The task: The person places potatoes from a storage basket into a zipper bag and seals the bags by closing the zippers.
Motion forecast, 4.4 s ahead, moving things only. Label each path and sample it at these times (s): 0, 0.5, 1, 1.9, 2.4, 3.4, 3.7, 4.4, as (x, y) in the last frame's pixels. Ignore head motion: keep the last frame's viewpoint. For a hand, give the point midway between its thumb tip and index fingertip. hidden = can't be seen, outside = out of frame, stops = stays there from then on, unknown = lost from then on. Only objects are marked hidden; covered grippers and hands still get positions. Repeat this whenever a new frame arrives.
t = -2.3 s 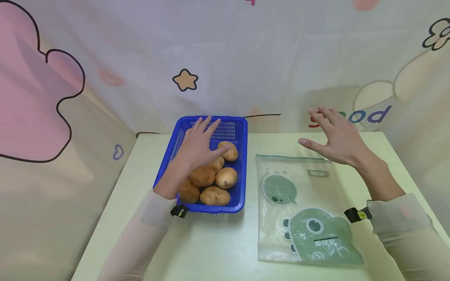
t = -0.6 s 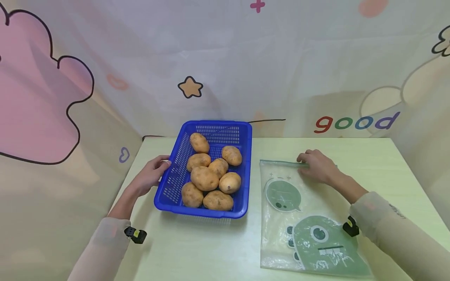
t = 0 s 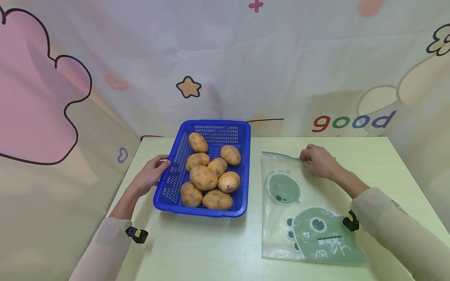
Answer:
translucent zipper bag with green dinosaur print: (307, 208) (315, 190) (293, 173) (276, 179) (277, 178) (280, 179) stops
left hand: (177, 158) (177, 157) (177, 158) (177, 158) (177, 158) (224, 142) (237, 146) (244, 146)
right hand: (299, 161) (305, 141) (278, 134) (252, 147) (250, 151) (249, 152) (248, 154) (250, 140)

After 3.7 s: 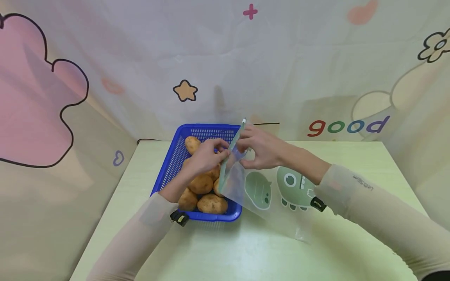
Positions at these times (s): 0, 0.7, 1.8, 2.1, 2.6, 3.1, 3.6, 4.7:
translucent zipper bag with green dinosaur print: (273, 183) (275, 185) (277, 161) (278, 160) (278, 160) (275, 167) (275, 170) (277, 170)
large potato: (200, 183) (200, 183) (200, 183) (200, 183) (200, 183) (200, 183) (199, 181) (219, 147)
left hand: (233, 150) (239, 150) (227, 150) (228, 150) (230, 152) (224, 150) (206, 171) (221, 146)
right hand: (243, 158) (246, 143) (292, 129) (289, 132) (278, 140) (273, 141) stops

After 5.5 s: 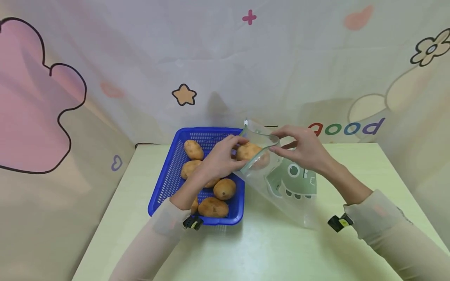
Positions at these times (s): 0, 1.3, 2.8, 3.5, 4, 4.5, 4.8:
large potato: (251, 154) (287, 192) stops
smooth pale potato: (224, 189) (224, 188) (250, 151) (268, 185) stops
small potato: (212, 179) (212, 179) (212, 179) (212, 179) (213, 174) (212, 172) (217, 155)
left hand: (250, 150) (231, 186) (250, 150) (222, 161) (219, 170) (218, 167) (221, 152)

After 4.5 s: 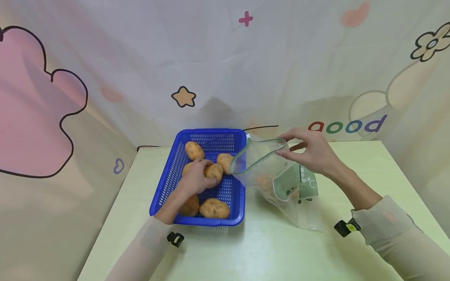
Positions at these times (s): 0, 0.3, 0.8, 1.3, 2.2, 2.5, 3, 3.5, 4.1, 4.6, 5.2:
translucent zipper bag with green dinosaur print: (281, 179) (281, 179) (282, 179) (282, 179) (277, 170) (282, 151) (300, 151) (290, 159) (283, 162) stops
small potato: (213, 173) (217, 156) (248, 156) (265, 170) hidden hidden hidden hidden hidden hidden hidden
left hand: (219, 168) (221, 153) (250, 153) (247, 153) (245, 152) (252, 131) (257, 137) (233, 153) (225, 144) (230, 152) (233, 158)
right hand: (277, 147) (277, 147) (277, 146) (278, 146) (298, 139) (312, 121) (317, 111) (291, 122) (274, 129) (276, 128) (280, 129)

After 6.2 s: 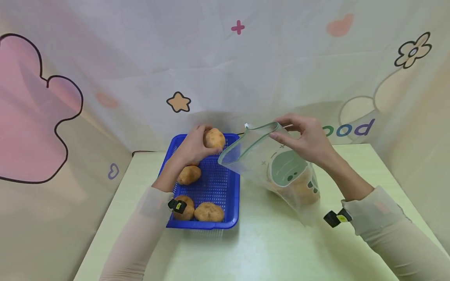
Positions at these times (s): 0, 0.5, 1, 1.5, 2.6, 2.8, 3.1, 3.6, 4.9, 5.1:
round potato: (214, 140) (228, 133) (237, 141) (240, 145) (258, 178) stops
oblong potato: (188, 175) (188, 175) (188, 175) hidden hidden hidden (190, 174) (191, 173) (229, 142) (237, 146)
left hand: (220, 138) (232, 134) (238, 140) (239, 144) (225, 149) (211, 156) (197, 164) (199, 168) (231, 143) (239, 145)

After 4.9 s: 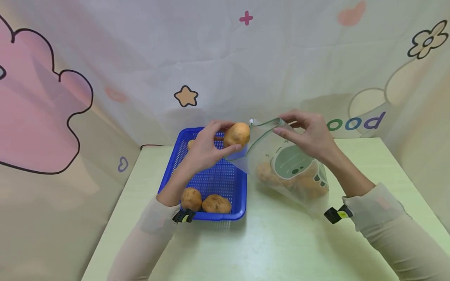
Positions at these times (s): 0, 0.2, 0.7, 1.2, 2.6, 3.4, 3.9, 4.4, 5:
oblong potato: (237, 136) (245, 139) (265, 157) hidden hidden hidden hidden hidden hidden
oval potato: (193, 146) (193, 146) (193, 146) (193, 146) (209, 158) (235, 124) (248, 138) (254, 162) (254, 162)
left hand: (239, 136) (247, 139) (239, 137) (211, 129) (212, 155) (233, 125) (248, 139) (235, 144) (222, 183)

